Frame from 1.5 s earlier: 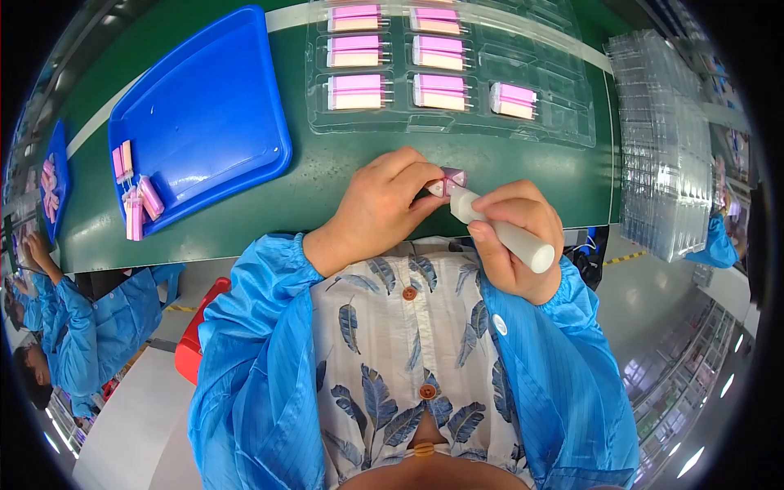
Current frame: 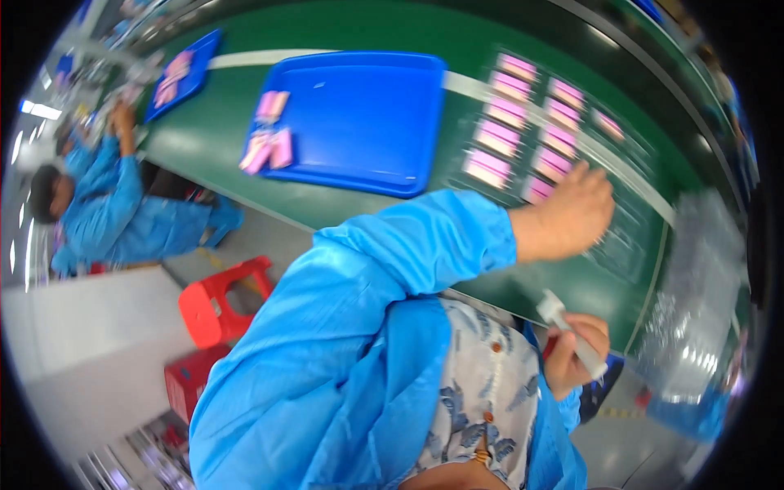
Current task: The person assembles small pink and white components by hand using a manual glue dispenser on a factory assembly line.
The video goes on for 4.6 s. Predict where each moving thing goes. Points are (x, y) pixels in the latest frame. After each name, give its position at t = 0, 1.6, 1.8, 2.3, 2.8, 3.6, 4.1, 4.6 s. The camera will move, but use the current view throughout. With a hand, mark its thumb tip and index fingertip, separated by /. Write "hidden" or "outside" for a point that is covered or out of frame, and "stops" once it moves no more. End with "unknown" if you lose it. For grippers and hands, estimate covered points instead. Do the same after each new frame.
white handheld dispenser tool: (572, 336) (546, 291) (546, 294) (537, 299) (528, 312) (551, 318) (552, 296) (534, 300)
pink and white component: (256, 156) (500, 256) (497, 255) (503, 260) (503, 256) (569, 203) (600, 174) (600, 174)
pink and white component: (282, 148) (282, 148) (282, 148) (282, 148) (282, 148) (282, 148) (357, 174) (464, 219)
left hand: (593, 219)/(601, 205) (494, 262)/(506, 245) (488, 264)/(499, 244) (494, 272)/(499, 251) (489, 275)/(494, 258) (596, 178)/(599, 160) (324, 141)/(300, 133) (469, 226)/(470, 210)
right hand: (563, 334)/(576, 326) (527, 285)/(540, 275) (521, 286)/(541, 278) (505, 294)/(531, 281) (491, 308)/(525, 294) (526, 315)/(552, 304) (545, 295)/(555, 285) (512, 295)/(535, 284)

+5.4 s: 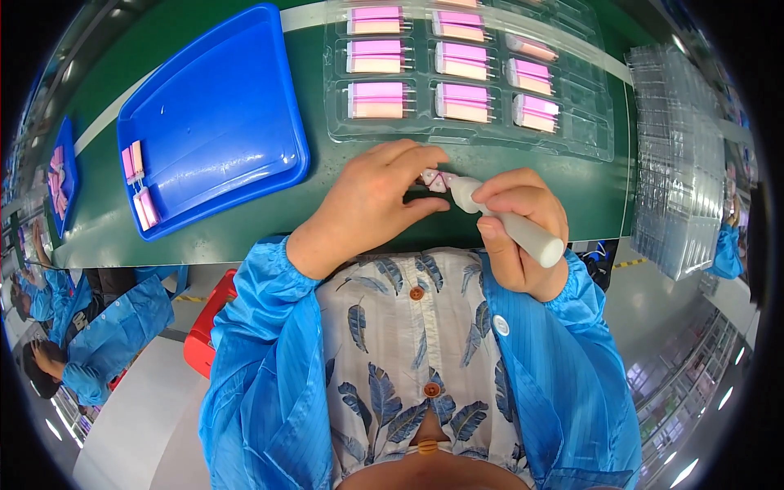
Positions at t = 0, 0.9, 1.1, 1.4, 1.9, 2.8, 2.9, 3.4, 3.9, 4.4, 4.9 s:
white handheld dispenser tool: (506, 220) (492, 236) (496, 267) (488, 260) (479, 250) (553, 251) (549, 253) (535, 247) (550, 239) (547, 243) (507, 200)
pink and white component: (437, 180) (439, 184) (441, 185) (441, 184) (441, 183) (521, 38) (529, 25) (527, 14) stops
left hand: (436, 199)/(443, 168) (434, 210)/(431, 179) (434, 210)/(430, 187) (434, 209)/(431, 190) (430, 207)/(431, 188) (512, 53)/(512, 27) (523, 39)/(518, 6) (513, 42)/(522, 30) (529, 17)/outside (540, 32)/outside (127, 151)/(113, 156)
right hand: (471, 223)/(488, 202) (449, 237)/(478, 216) (449, 268)/(483, 248) (440, 260)/(473, 239) (435, 256)/(463, 233) (526, 246)/(552, 239) (519, 249)/(547, 241) (505, 243)/(529, 235) (522, 235)/(545, 228) (519, 242)/(543, 233) (498, 199)/(498, 185)

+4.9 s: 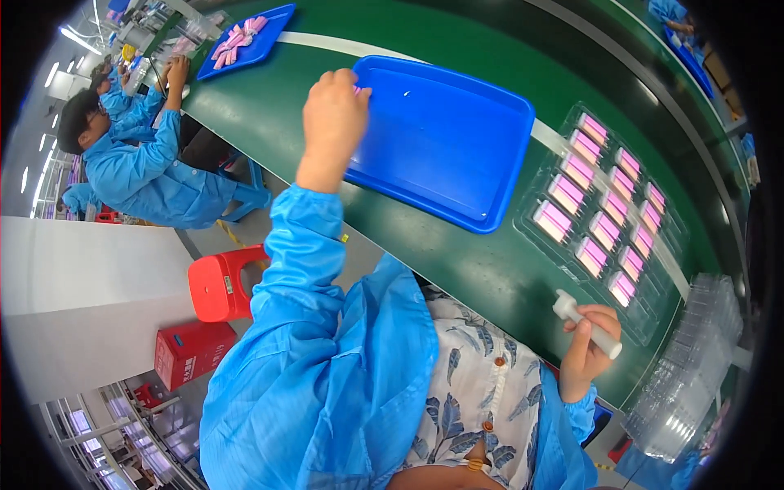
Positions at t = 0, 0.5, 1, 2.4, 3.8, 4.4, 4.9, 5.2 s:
white handheld dispenser tool: (588, 326) (581, 319) (584, 345) (563, 356) (583, 397) (588, 363) (561, 341) (583, 349)
pink and white component: (360, 91) (418, 101) (536, 295) (537, 303) (647, 307) (642, 317) stops
pink and white component: (337, 140) (337, 140) (337, 140) (337, 140) (337, 140) (337, 140) (365, 138) (537, 288)
left hand: (367, 90)/(352, 81) (415, 107)/(414, 99) (525, 298)/(545, 288) (522, 311)/(536, 297) (636, 314)/(653, 302) (424, 153)/(423, 141) (370, 147)/(360, 132) (532, 299)/(542, 284)
right hand: (584, 322)/(588, 315) (576, 313)/(581, 308) (571, 338)/(584, 332) (537, 348)/(564, 342) (570, 382)/(589, 387) (583, 360)/(590, 354) (545, 336)/(561, 329) (571, 339)/(585, 336)

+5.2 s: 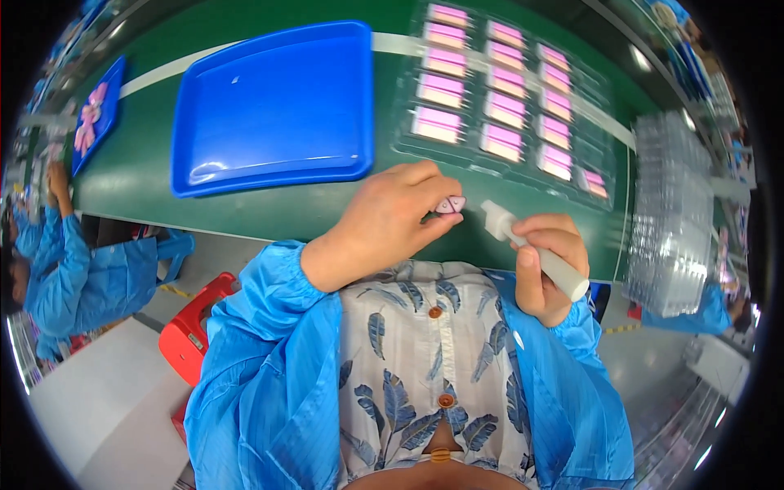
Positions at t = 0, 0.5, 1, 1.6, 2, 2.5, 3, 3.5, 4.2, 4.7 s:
white handheld dispenser tool: (534, 251) (528, 250) (521, 269) (511, 272) (498, 271) (541, 274) (574, 297) (568, 273) (378, 175) (318, 139)
blue plastic tray: (277, 110) (277, 110) (277, 110) (277, 110) (277, 110) (277, 110) (277, 110) (277, 110) (249, 116) (212, 114)
blue plastic tray: (98, 115) (98, 115) (98, 115) (98, 115) (98, 115) (98, 115) (98, 115) (98, 115) (88, 126) (83, 130)
pink and white component: (450, 205) (461, 216) (461, 217) (463, 220) (463, 215) (480, 200) (607, 155) (594, 151) stops
left hand: (451, 219)/(454, 198) (457, 228)/(466, 208) (447, 233)/(455, 211) (449, 237)/(455, 215) (449, 239)/(454, 219) (469, 222)/(483, 185) (590, 172)/(595, 141) (581, 182)/(590, 148) (125, 121)/(111, 127) (105, 135)/(100, 139)
right hand: (514, 246)/(529, 235) (506, 246)/(519, 235) (491, 265)/(513, 251) (472, 277)/(501, 256) (457, 284)/(491, 255) (506, 276)/(539, 259) (556, 290)/(575, 286) (558, 276)/(566, 264) (385, 185)/(354, 165) (323, 154)/(299, 148)

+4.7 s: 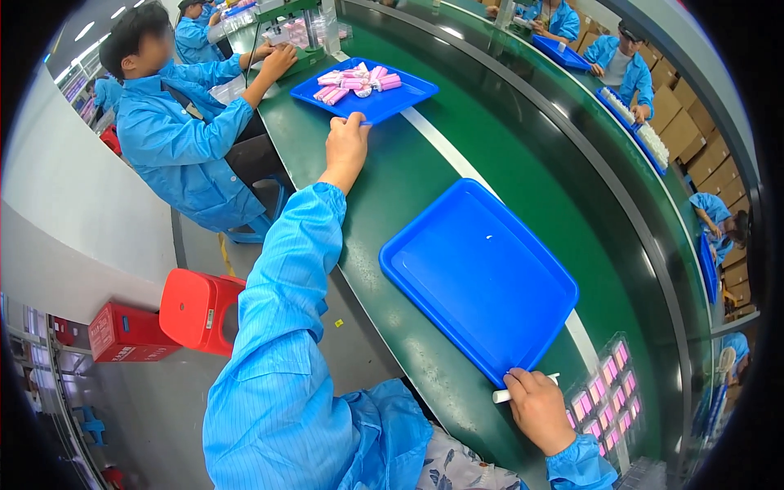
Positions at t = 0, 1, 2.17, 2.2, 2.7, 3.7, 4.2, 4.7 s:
white handheld dispenser tool: (524, 388) (517, 376) (508, 449) (515, 454) (540, 486) hidden outside outside
blue plastic tray: (481, 279) (474, 268) (359, 76) stops
blue plastic tray: (365, 92) (351, 96) (413, 199) (418, 199) (488, 314) (508, 340) stops
pink and white component: hidden hidden hidden hidden (493, 254) (583, 323) outside outside
left hand: (370, 126)/(362, 119) (342, 134)/(335, 132) (391, 271)/(384, 267) (398, 280)/(391, 275) (492, 416)/(497, 406) (574, 331)/(584, 311) (541, 481)/(549, 473) (527, 489)/(538, 478)
right hand: (516, 397)/(509, 381) (508, 383)/(503, 368) (491, 446)/(504, 440) (498, 454)/(512, 449) (529, 488)/(540, 482) unknown

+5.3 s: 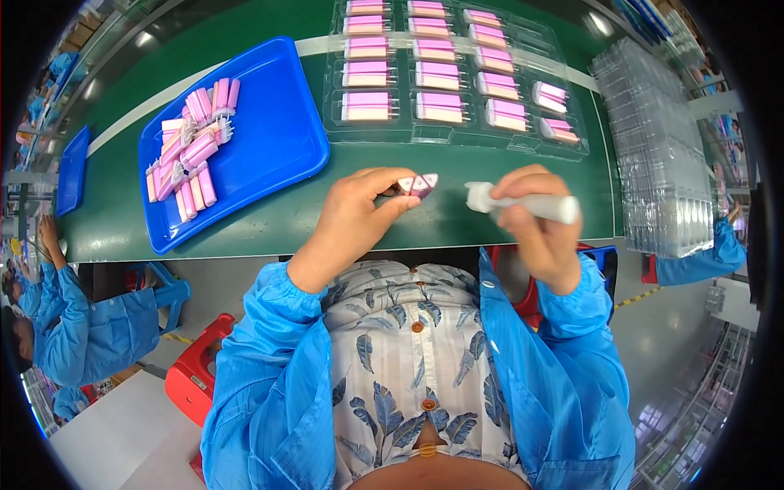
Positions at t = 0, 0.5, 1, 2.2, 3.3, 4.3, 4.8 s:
white handheld dispenser tool: (523, 203) (498, 200) (490, 190) (481, 234) (583, 259) (535, 225) (478, 202)
pink and white component: (418, 185) (417, 188) (418, 191) (426, 191) (543, 72) stops
pink and white component: (225, 96) (225, 96) (225, 96) (225, 96) (225, 96) (404, 189) (404, 188)
left hand: (417, 203)/(417, 177) (413, 205)/(415, 180) (415, 208)/(418, 182) (426, 218)/(417, 201) (512, 104)/(523, 96) (411, 201)/(405, 179) (411, 201)/(407, 177)
right hand: (500, 215)/(508, 194) (486, 212)/(482, 197) (482, 198)/(478, 191) (459, 233)/(469, 223) (591, 267)/(582, 253) (533, 219)/(529, 210) (461, 203)/(466, 199)

